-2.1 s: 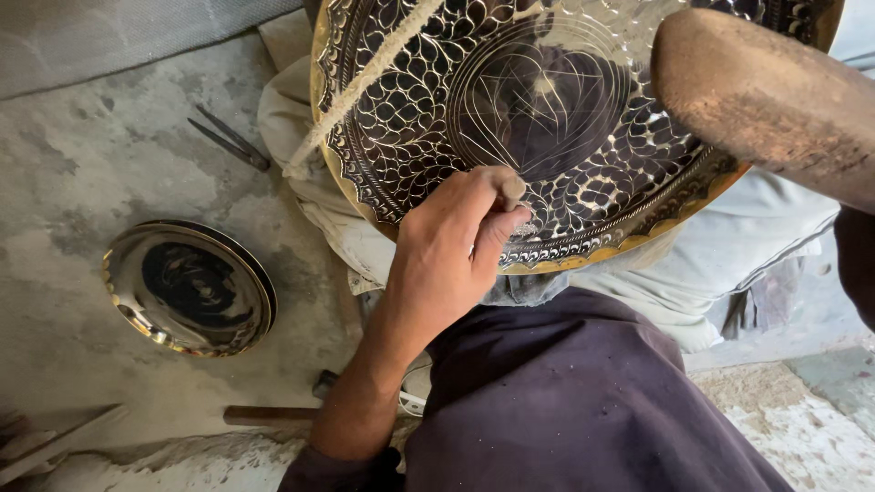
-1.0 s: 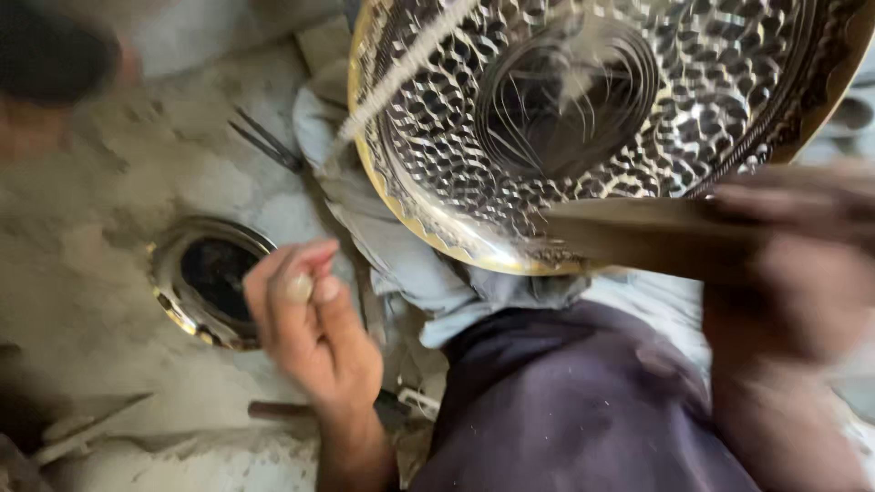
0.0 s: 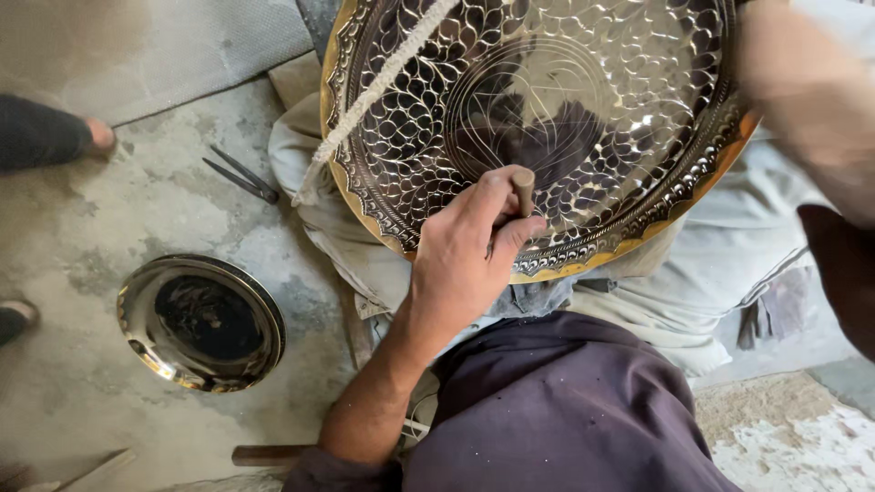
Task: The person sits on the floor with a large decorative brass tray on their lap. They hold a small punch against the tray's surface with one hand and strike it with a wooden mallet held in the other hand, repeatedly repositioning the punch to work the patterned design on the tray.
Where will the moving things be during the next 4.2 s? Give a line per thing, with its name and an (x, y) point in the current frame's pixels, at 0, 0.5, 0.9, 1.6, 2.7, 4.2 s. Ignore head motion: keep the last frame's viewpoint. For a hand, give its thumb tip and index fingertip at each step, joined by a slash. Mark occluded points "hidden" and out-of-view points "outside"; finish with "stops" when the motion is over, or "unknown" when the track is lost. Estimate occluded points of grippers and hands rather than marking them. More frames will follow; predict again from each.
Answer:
wooden mallet: (813, 109) (677, 130) (715, 59) (692, 154) (732, 96) (791, 72)
left hand: (544, 220)/(529, 176) (532, 217)/(510, 186) (536, 217)/(516, 183) (541, 220)/(523, 191) (542, 221)/(526, 185) (538, 221)/(521, 179)
right hand: (755, 227)/(793, 163) (759, 164)/(750, 72) (782, 135)/(734, 17) (797, 151)/(759, 76) (800, 160)/(777, 96) (793, 149)/(742, 99)

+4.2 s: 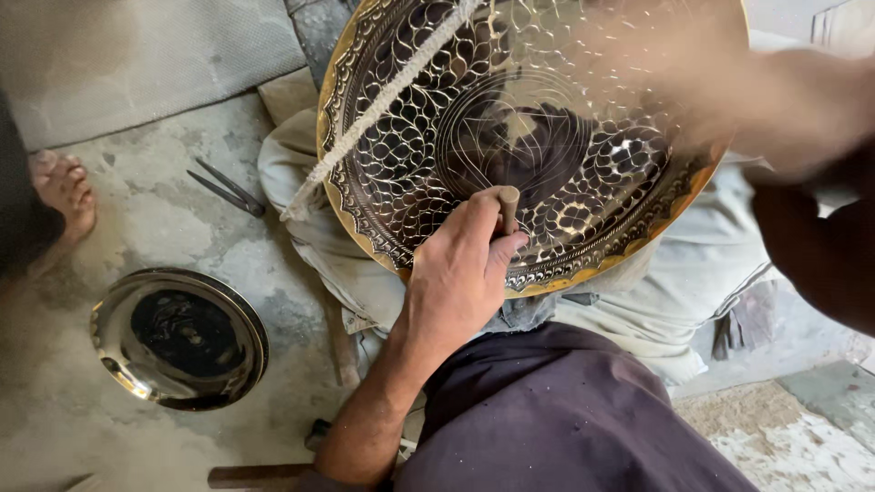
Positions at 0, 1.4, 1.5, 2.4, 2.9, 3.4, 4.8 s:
wooden mallet: (752, 102) (674, 194) (671, 186) (691, 137) (711, 104) (687, 116) (666, 147)
right hand: (756, 172)/(709, 126) (752, 202)/(732, 142) (752, 212)/(738, 149) (744, 169)/(691, 128) (742, 170)/(702, 102) (745, 159)/(698, 92) (744, 201)/(735, 142)

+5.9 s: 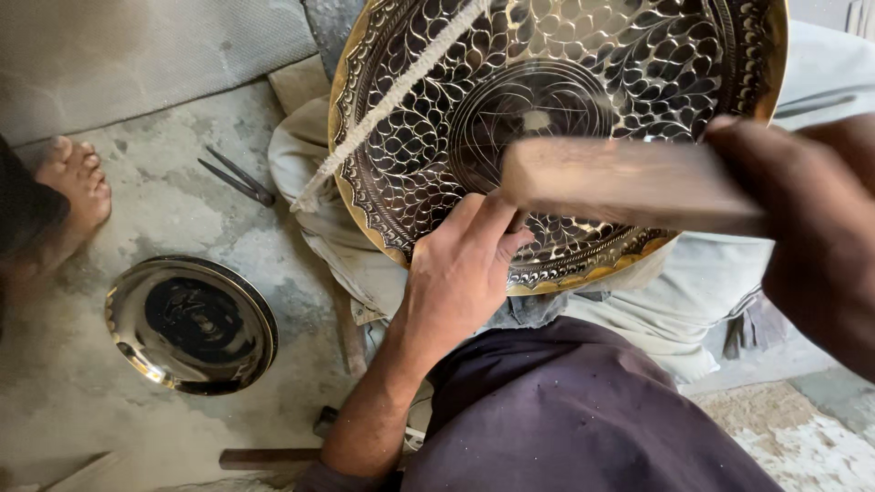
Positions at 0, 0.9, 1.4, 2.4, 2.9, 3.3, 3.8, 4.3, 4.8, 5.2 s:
small metal punch: (518, 220) (514, 221) (517, 212) (518, 217) (527, 207) (531, 205) (534, 202) (438, 232) (347, 209) (416, 201)
wooden mallet: (677, 184) (668, 181) (691, 174) (669, 180) (735, 132) (790, 110) (789, 131) (789, 149) (816, 213) (807, 182)
left hand: (531, 234)/(526, 183) (526, 233)/(516, 193) (529, 231)/(519, 194) (533, 229)/(521, 188) (532, 231)/(528, 185) (530, 229)/(532, 181) (529, 228)/(538, 169) (472, 237)/(450, 205) (383, 222)/(364, 204) (449, 206)/(429, 209)
right hand: (764, 192)/(732, 130) (741, 182)/(733, 121) (740, 184)/(732, 125) (740, 190)/(746, 139) (745, 191)/(749, 132) (761, 177)/(742, 136) (748, 193)/(743, 156) (762, 217)/(774, 181) (777, 203)/(787, 195) (752, 192)/(771, 187)

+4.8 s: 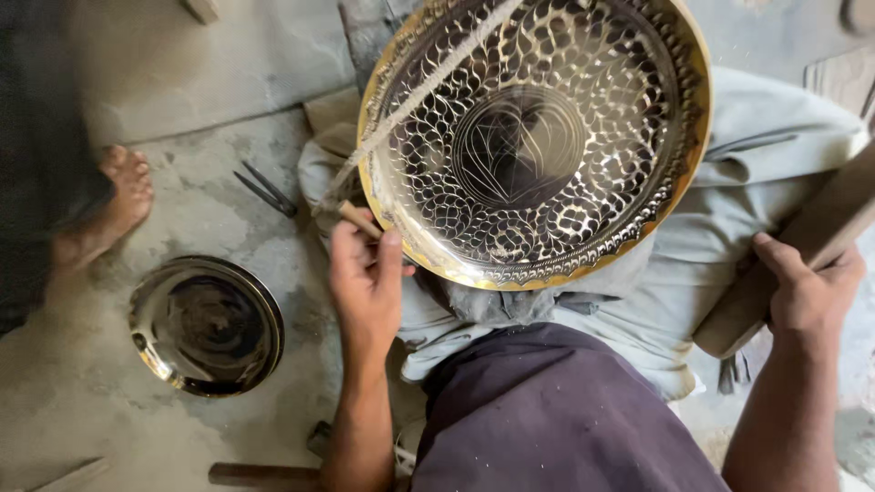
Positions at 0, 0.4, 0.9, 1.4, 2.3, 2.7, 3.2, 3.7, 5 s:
small metal punch: (361, 221) (424, 221) (424, 220) (350, 163) outside (276, 134) (475, 208) hidden hidden
wooden mallet: (800, 253) (790, 223) (763, 215) (667, 215) (580, 144) (695, 176) (783, 165) (648, 144) (662, 128)
left hand: (392, 235)/(376, 219) (454, 228)/(436, 230) (456, 228)/(439, 231) (377, 173)/(368, 165) outside (327, 139)/(325, 133) (492, 214)/(476, 195) (492, 214)/(478, 208) (509, 219)/(494, 213)
right hand: (763, 242)/(772, 235) (739, 231)/(758, 228) (720, 214)/(734, 214) (638, 210)/(657, 197) (556, 170)/(608, 100) (651, 191)/(698, 146) (719, 216)/(752, 161) (669, 168)/(667, 84) (663, 131)/(629, 80)

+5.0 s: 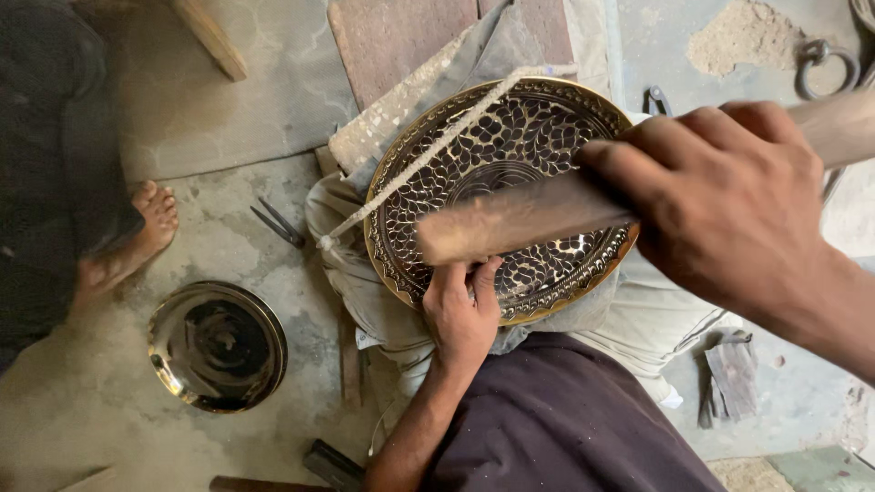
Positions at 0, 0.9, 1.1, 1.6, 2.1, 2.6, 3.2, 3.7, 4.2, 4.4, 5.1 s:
wooden mallet: (622, 189) (607, 198) (620, 206) (621, 208) (608, 206) (619, 222) (648, 199) (654, 215) (597, 210) (606, 183) (652, 220)
left hand: (495, 257)/(482, 250) (496, 262)/(482, 253) (495, 262)/(480, 252) (493, 263)/(480, 254) (495, 264)/(483, 261) (494, 265)/(482, 256) (490, 269)/(480, 263) (481, 270)/(471, 260) (488, 268)/(475, 259) stops
right hand: (624, 190)/(592, 147) (655, 217)/(613, 154) (653, 218)/(615, 162) (659, 224)/(616, 161) (669, 244)/(622, 172) (666, 234)/(620, 174) (671, 222)/(636, 167) (627, 224)/(584, 174) (646, 230)/(614, 174) (627, 239)/(605, 185) (677, 226)/(641, 185)

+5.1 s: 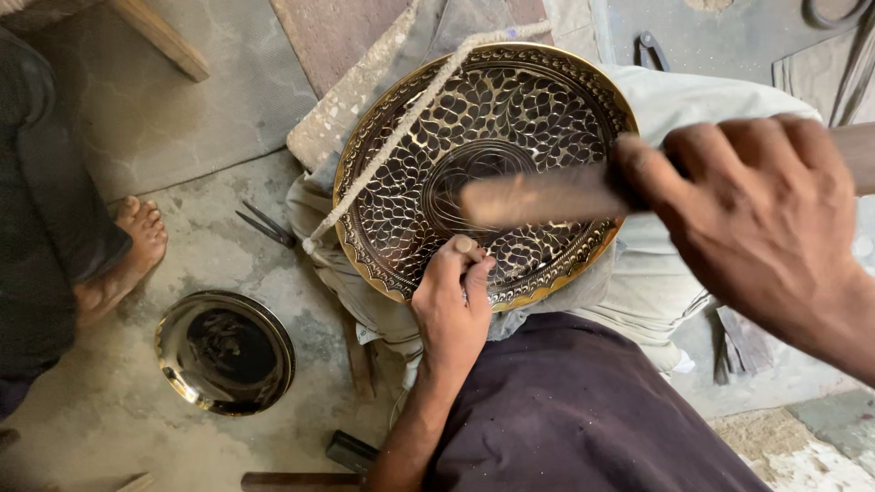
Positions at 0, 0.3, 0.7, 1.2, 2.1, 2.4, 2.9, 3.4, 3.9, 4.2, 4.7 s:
small metal punch: (469, 249) (467, 250) (467, 249) (475, 249) (484, 259) (482, 257) (483, 258) (479, 254) (481, 262) (479, 257) (474, 256)
wooden mallet: (649, 182) (592, 158) (621, 181) (628, 176) (630, 189) (629, 189) (629, 193) (609, 154) (639, 208) (632, 196) (637, 198)
right hand: (677, 185)/(635, 146) (644, 199)/(626, 140) (648, 203)/(605, 130) (664, 207)/(635, 143) (667, 212)/(620, 143) (661, 209)/(627, 139) (663, 211)/(627, 148) (652, 215)/(626, 151) (662, 224)/(632, 170) (660, 222)/(633, 154) (668, 221)/(632, 158)

